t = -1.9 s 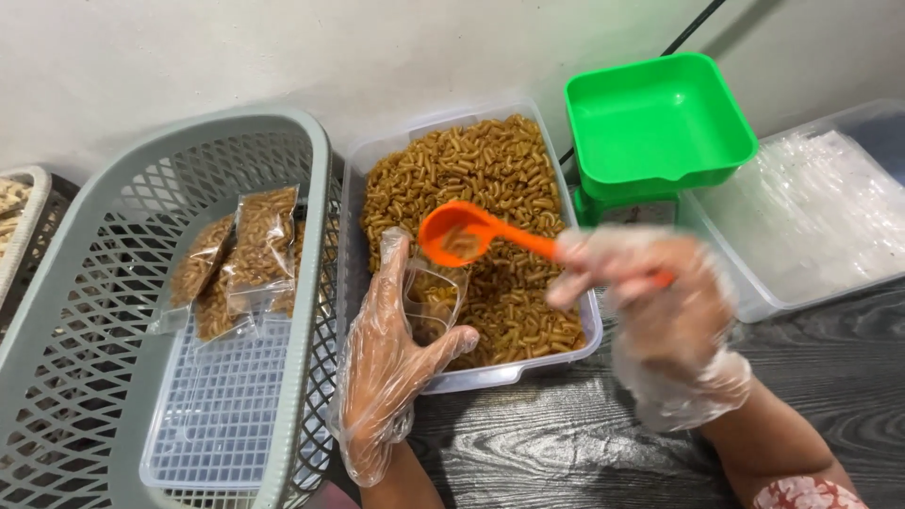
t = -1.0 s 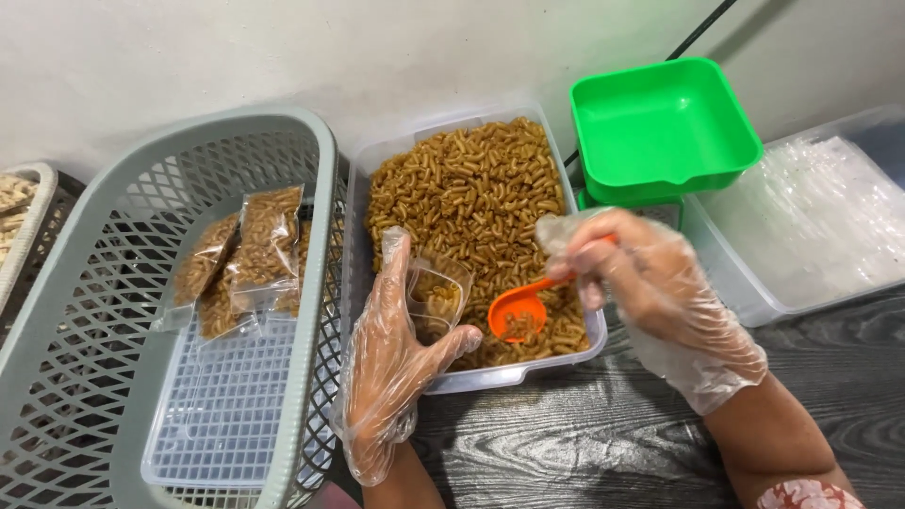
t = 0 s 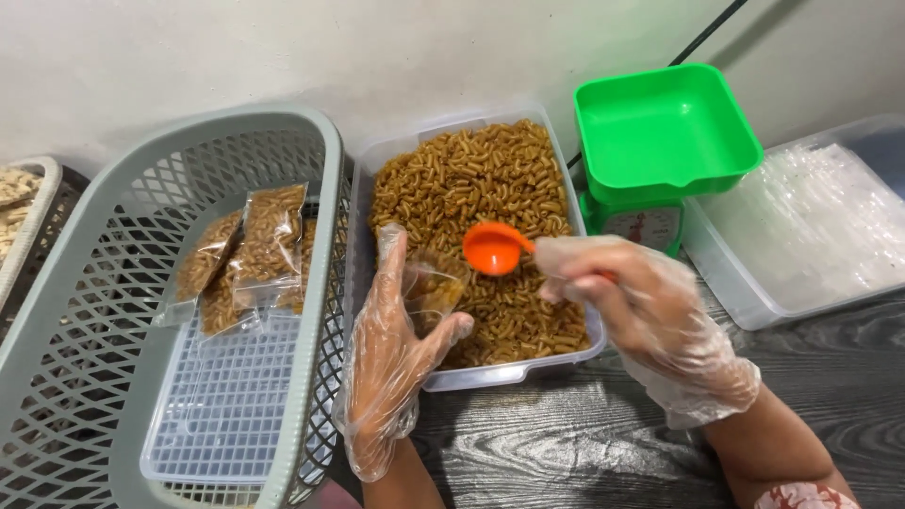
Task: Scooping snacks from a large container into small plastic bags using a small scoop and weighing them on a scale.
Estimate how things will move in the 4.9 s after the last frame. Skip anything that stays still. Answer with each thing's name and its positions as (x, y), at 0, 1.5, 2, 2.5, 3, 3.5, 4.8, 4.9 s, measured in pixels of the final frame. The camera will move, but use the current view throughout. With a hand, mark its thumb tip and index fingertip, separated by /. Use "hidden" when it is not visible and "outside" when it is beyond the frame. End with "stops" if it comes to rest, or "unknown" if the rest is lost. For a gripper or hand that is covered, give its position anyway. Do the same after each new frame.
orange plastic scoop: (523, 243) (512, 202) (510, 225) (523, 298) (540, 225) (482, 215) (512, 212) (484, 222)
right hand: (582, 285)/(561, 272) (652, 275)/(639, 266) (587, 257)/(573, 251) (560, 271)/(543, 282) (655, 226)/(652, 219) (611, 347)/(594, 330) (650, 269)/(636, 251) (610, 313)/(596, 298)

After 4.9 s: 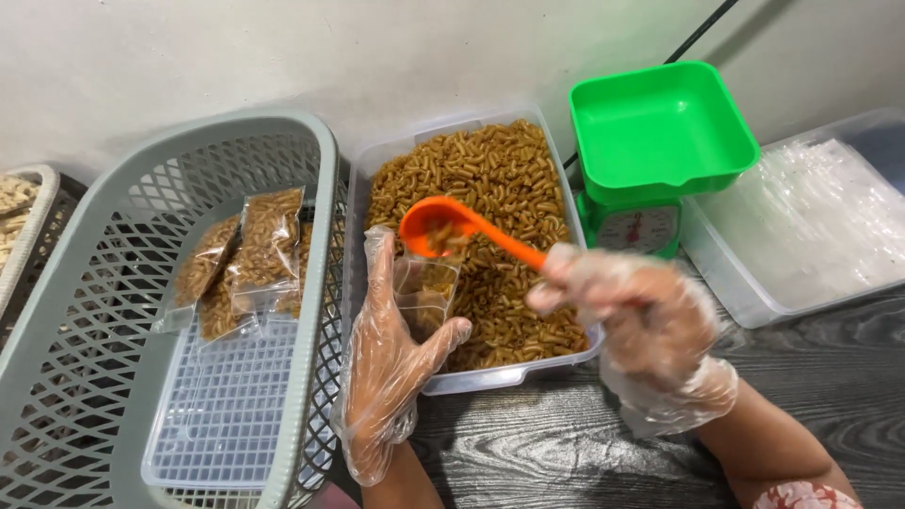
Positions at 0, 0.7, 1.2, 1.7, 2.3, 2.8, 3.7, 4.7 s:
orange plastic scoop: (479, 225) (533, 297) (530, 315) stops
small clear plastic snack bag: (426, 291) (410, 291) (410, 305) (402, 293) (464, 226) (671, 88) (664, 148) (692, 85)
left hand: (468, 317)/(384, 231) (453, 313)/(359, 232) (454, 349)/(368, 231) (446, 347)/(326, 229) (439, 335)/(402, 254) (444, 339)/(415, 249) (461, 330)/(422, 255) (455, 331)/(421, 255)
right hand: (604, 315)/(590, 300) (558, 270)/(553, 275) (508, 319)/(499, 267) (424, 271)/(422, 267) (516, 142)/(515, 142) (737, 54)/(727, 51) (747, 174)/(706, 182) outside

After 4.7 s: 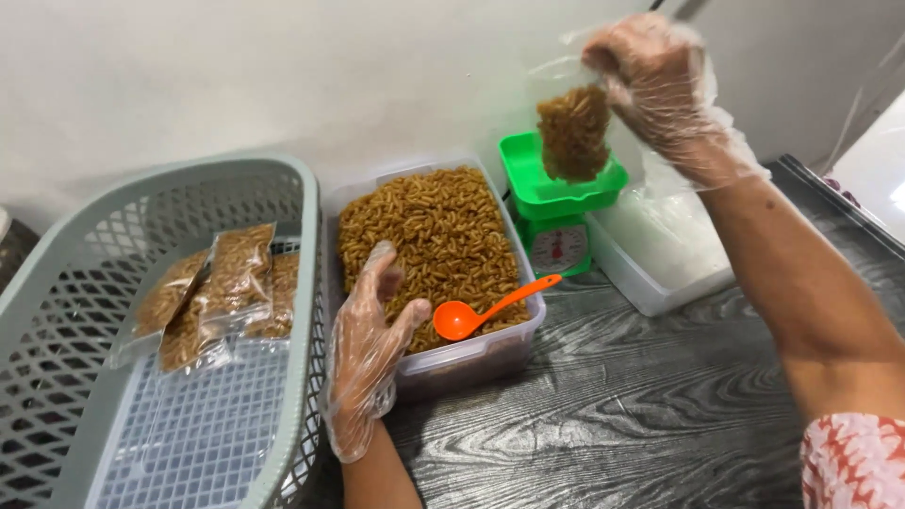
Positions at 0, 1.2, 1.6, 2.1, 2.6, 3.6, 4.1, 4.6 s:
small clear plastic snack bag: (573, 124) (411, 304) (410, 306) (423, 304) (280, 133) (234, 258) (264, 285) (264, 285)
left hand: (427, 297)/(392, 251) (371, 279)/(390, 275) (376, 280)/(390, 280) (392, 280)/(393, 285) (406, 286)/(398, 285) (416, 288)/(397, 277) (406, 285)/(400, 280) (413, 290)/(391, 281)
right hand: (587, 53)/(592, 55) (425, 266)/(422, 269) (422, 274)/(421, 276) (420, 277)/(417, 272) (293, 62)/(307, 75) (204, 215)/(204, 225) (190, 241)/(245, 238) (301, 264)/(301, 256)

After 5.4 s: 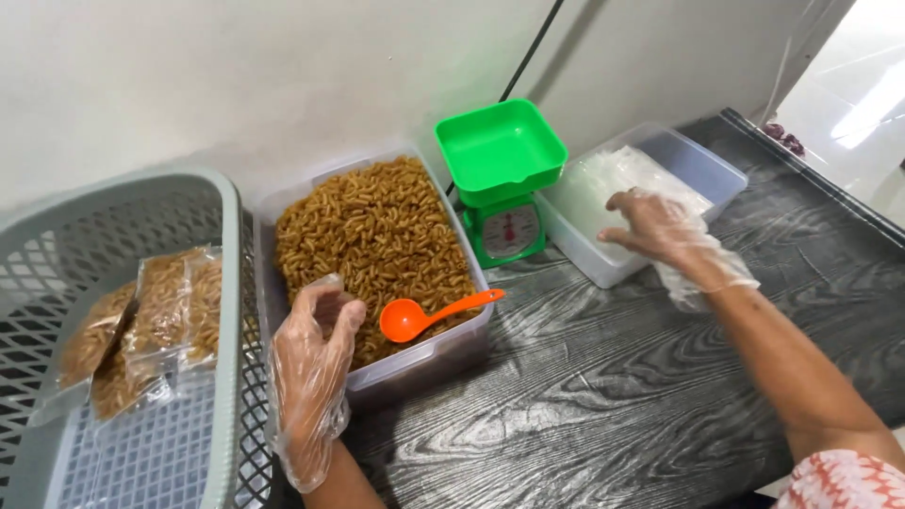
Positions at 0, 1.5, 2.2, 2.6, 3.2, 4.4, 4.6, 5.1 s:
orange plastic scoop: (434, 315) (434, 315) (434, 315) (434, 315) (434, 315) (404, 259) (382, 213) (346, 223)
small clear plastic snack bag: hidden (516, 199) (384, 259) (377, 265) (322, 261) (311, 293) stops
left hand: (359, 301)/(343, 289) (410, 312)/(348, 240) (442, 273)/(305, 207) (421, 264)/(327, 212) (376, 267)/(306, 223) (370, 307)/(283, 254) stops
right hand: (601, 234)/(612, 205) (566, 190)/(568, 188) (383, 204)/(376, 201) (391, 260)/(373, 243) (375, 235)/(363, 232) (446, 256)/(417, 257) (423, 209)/(398, 210) (393, 234)/(374, 231)

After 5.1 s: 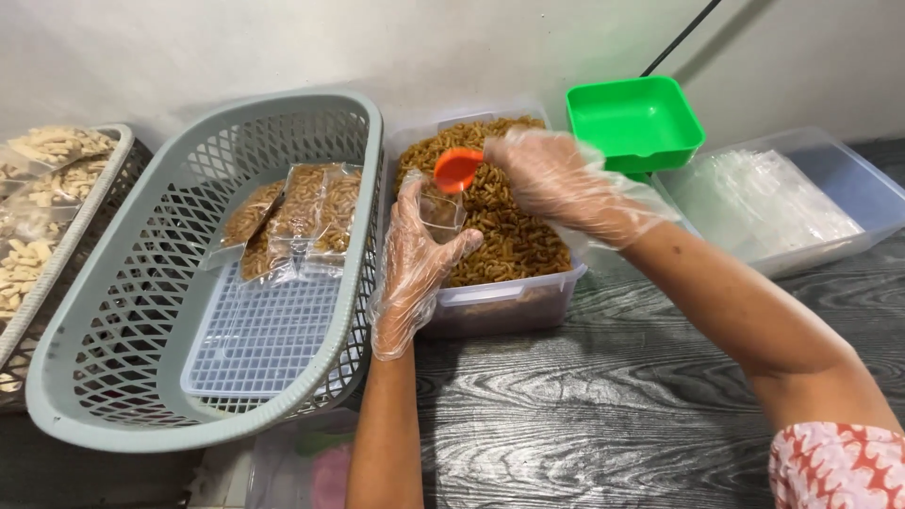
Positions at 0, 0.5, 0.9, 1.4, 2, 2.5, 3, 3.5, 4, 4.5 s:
orange plastic scoop: (478, 158) (474, 255) (530, 195) (471, 156) (504, 204) (527, 236) (467, 163) (451, 220) (492, 253) (507, 148)
right hand: (517, 178)/(500, 172) (523, 253)/(499, 253) (565, 189)/(538, 194) (526, 147)/(498, 145) (481, 245)/(479, 242) (564, 218)/(532, 232) (530, 161)/(492, 156) (489, 219)/(481, 223) (531, 244)/(499, 252) (546, 149)/(544, 155)

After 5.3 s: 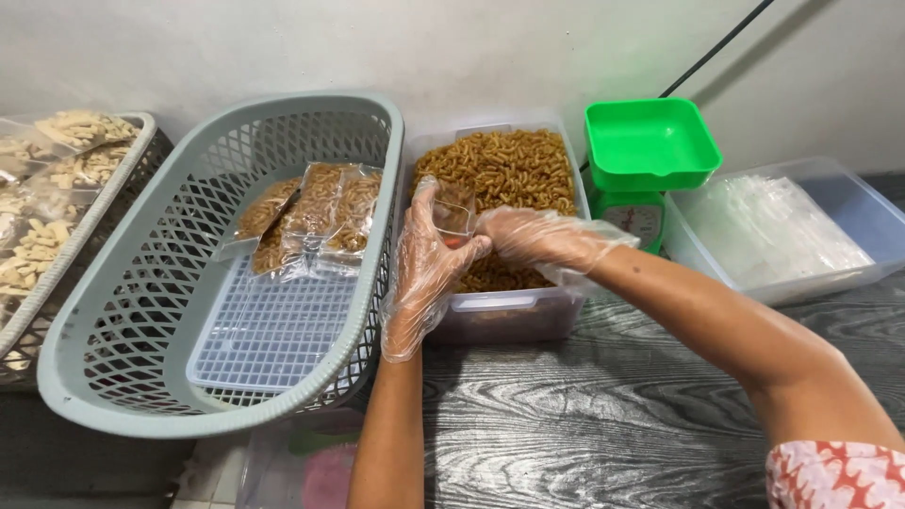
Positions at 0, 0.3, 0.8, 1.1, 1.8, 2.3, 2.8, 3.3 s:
orange plastic scoop: (455, 242) (483, 265) (540, 183) (493, 162) (475, 229) (523, 253) (527, 164) (520, 166)
right hand: (498, 243)/(482, 250) (528, 260)/(502, 261) (581, 176)/(561, 177) (544, 159)/(525, 160) (517, 228)/(507, 232) (553, 246)/(533, 247) (572, 175)/(556, 172) (576, 185)/(538, 163)

